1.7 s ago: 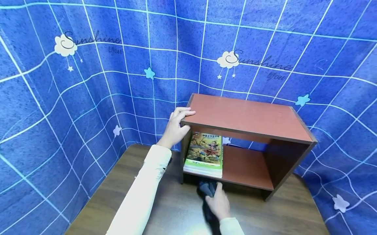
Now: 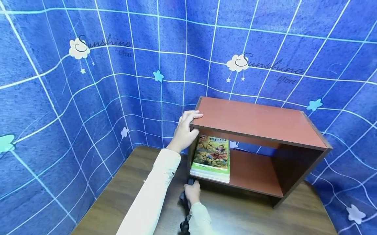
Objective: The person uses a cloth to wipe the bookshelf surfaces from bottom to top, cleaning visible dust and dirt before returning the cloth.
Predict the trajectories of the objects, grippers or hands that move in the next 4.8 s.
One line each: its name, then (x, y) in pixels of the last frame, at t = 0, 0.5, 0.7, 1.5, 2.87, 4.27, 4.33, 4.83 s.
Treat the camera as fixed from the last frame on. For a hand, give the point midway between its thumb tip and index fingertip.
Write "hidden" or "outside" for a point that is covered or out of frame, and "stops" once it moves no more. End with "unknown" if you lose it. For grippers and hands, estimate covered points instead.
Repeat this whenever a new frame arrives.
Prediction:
dark gray cloth with blue trim: (187, 191) (187, 189) (187, 190) (187, 190) hidden (225, 194) (228, 195) (254, 201)

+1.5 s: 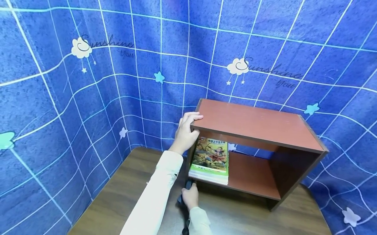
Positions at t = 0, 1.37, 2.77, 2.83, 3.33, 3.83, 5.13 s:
dark gray cloth with blue trim: (186, 191) hidden (224, 196) (227, 197) (252, 203) (267, 208) (213, 195)

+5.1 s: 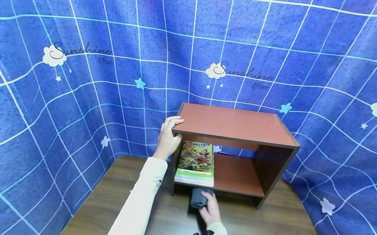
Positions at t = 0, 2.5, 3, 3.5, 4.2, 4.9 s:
dark gray cloth with blue trim: (200, 198) hidden hidden (206, 201) (178, 194) (192, 196)

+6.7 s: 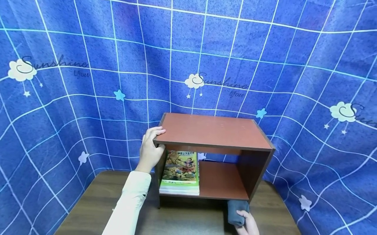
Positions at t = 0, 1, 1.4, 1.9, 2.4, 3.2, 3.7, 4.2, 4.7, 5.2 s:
dark gray cloth with blue trim: (237, 213) (234, 205) (244, 206) (249, 211) (237, 203) (250, 208) (250, 210) (236, 203) (231, 209) (231, 210)
right hand: (234, 207) (233, 209) (234, 209) (234, 210) (230, 214) (232, 207) (233, 206) (230, 210) (229, 214) (231, 217)

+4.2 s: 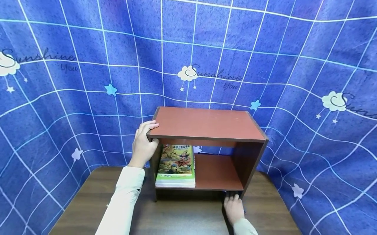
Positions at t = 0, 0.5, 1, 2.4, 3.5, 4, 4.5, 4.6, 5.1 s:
dark gray cloth with blue trim: (232, 195) (226, 200) (226, 201) (207, 173) (202, 158) (200, 157) (203, 162) (202, 163) (203, 167)
right hand: (225, 201) (224, 205) (227, 208) (210, 178) (202, 160) (199, 159) (201, 164) (200, 165) (201, 170)

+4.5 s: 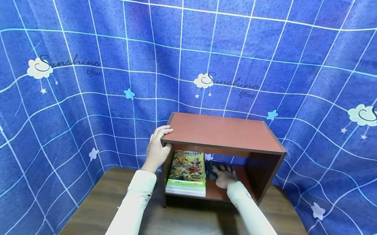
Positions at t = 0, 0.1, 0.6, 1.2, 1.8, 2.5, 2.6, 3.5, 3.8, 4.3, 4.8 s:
dark gray cloth with blue trim: (214, 170) (214, 171) (215, 176) (217, 186) (217, 190) (216, 207) (218, 211) (226, 162) (227, 168) (227, 169) (228, 174)
right hand: (212, 172) (212, 173) (212, 178) (211, 189) (212, 196) (218, 205) (221, 208) (230, 162) (231, 166) (230, 171) (231, 176)

